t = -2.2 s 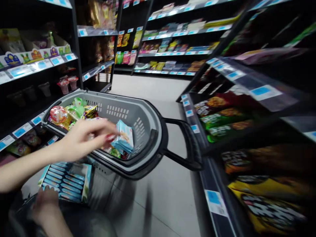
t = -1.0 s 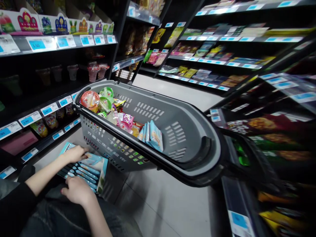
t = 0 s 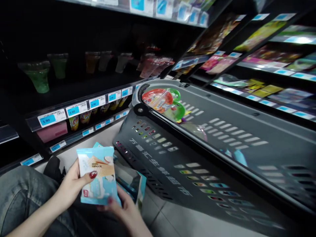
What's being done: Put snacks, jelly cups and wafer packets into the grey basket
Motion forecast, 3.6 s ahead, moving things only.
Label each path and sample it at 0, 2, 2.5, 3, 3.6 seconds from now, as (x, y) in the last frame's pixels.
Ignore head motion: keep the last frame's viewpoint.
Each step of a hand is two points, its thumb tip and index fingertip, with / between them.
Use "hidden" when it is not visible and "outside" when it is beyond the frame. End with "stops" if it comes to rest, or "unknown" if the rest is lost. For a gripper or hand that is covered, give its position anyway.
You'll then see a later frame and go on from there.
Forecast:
light blue wafer packet: (98, 176) (257, 164) (258, 173) stops
light blue wafer packet: hidden hidden (120, 179) (117, 179) (112, 179)
right hand: (111, 195)/(105, 185) (259, 159)/(270, 167) (131, 186)/(128, 182) unknown

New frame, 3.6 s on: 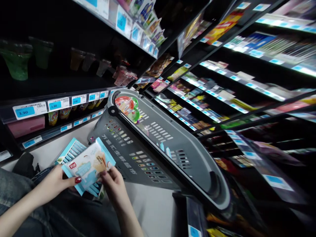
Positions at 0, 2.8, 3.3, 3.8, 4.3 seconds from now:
light blue wafer packet: (89, 166) (172, 154) stops
light blue wafer packet: hidden (90, 172) (89, 173) (87, 166) (82, 165)
left hand: (82, 176)/(86, 171) (73, 165)/(78, 165) (72, 164)/(79, 164) (80, 173)/(84, 163) (77, 166)/(76, 166)
right hand: (101, 170)/(98, 164) (87, 174)/(87, 169) (87, 170)/(87, 167) (95, 171)/(97, 160) (88, 176)/(88, 161)

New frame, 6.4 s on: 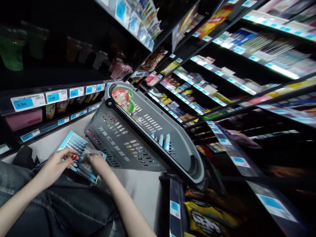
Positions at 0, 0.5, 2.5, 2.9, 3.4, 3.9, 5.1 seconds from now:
light blue wafer packet: (87, 164) (95, 156) (172, 142) stops
light blue wafer packet: hidden hidden hidden (88, 172) (84, 167) (95, 150) (92, 155)
left hand: (74, 157)/(79, 153) (80, 163)/(85, 158) (78, 156)/(80, 156) (75, 157)/(80, 155) (74, 155)/(80, 154) (77, 155)/(78, 146) (77, 153)/(78, 161)
right hand: (90, 161)/(89, 160) (96, 161)/(99, 152) unknown

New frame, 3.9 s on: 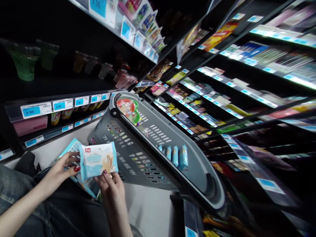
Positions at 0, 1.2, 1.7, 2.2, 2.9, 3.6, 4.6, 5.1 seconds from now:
light blue wafer packet: (98, 161) (94, 165) (215, 155) (186, 158) stops
light blue wafer packet: hidden hidden hidden hidden (105, 170) (97, 155) (75, 165) (80, 162)
left hand: (79, 165)/(81, 155) (79, 162)/(80, 170) (79, 164)/(82, 165) (78, 163)/(83, 164) (77, 163)/(83, 163) (77, 162)/(81, 164) (75, 158)/(76, 148) (75, 157)/(76, 150)
right hand: (104, 169)/(106, 167) (101, 176)/(104, 169) (234, 150)/(240, 155) unknown

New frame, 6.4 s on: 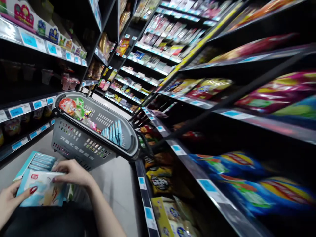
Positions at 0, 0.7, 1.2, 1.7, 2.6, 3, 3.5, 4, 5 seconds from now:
light blue wafer packet: (42, 188) (125, 129) (120, 132) stops
light blue wafer packet: hidden hidden hidden (49, 192) (36, 166) (35, 166) stops
left hand: (34, 187)/(34, 183) (31, 179)/(35, 175) (29, 181)/(35, 176) (27, 180)/(34, 175) (29, 178)/(31, 171) (25, 175)/(27, 168) (25, 175)/(27, 169) stops
right hand: (51, 181)/(54, 175) (123, 129)/(126, 130) (52, 171)/(57, 171) (48, 196)/(46, 192) (48, 165)/(45, 163) (50, 164)/(46, 166) stops

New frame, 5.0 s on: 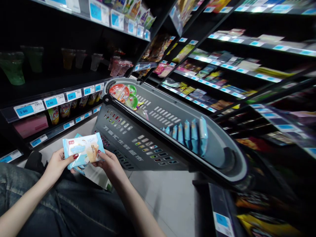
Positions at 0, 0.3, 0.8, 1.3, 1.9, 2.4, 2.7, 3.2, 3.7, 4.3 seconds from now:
light blue wafer packet: (83, 150) (83, 150) (84, 150) (80, 148) (244, 129) (200, 134) stops
light blue wafer packet: hidden hidden hidden hidden hidden (85, 142) (85, 142) (85, 142) (85, 142) (74, 152)
left hand: (79, 154)/(78, 150) (79, 154)/(78, 151) (79, 155)/(78, 151) (76, 155)/(74, 146) (75, 152)/(77, 150) (73, 151)/(76, 149) (67, 146)/(70, 144) (67, 146)/(71, 144) (70, 148)/(74, 146) (74, 155)/(80, 148)
right hand: (97, 151)/(94, 153) (97, 151)/(94, 153) (97, 151)/(94, 153) (83, 160)/(84, 155) (264, 125)/(265, 129) (226, 118)/(227, 120) (102, 139)/(103, 138) (88, 145)/(90, 142) (90, 149)/(92, 145) (85, 170)/(85, 168)

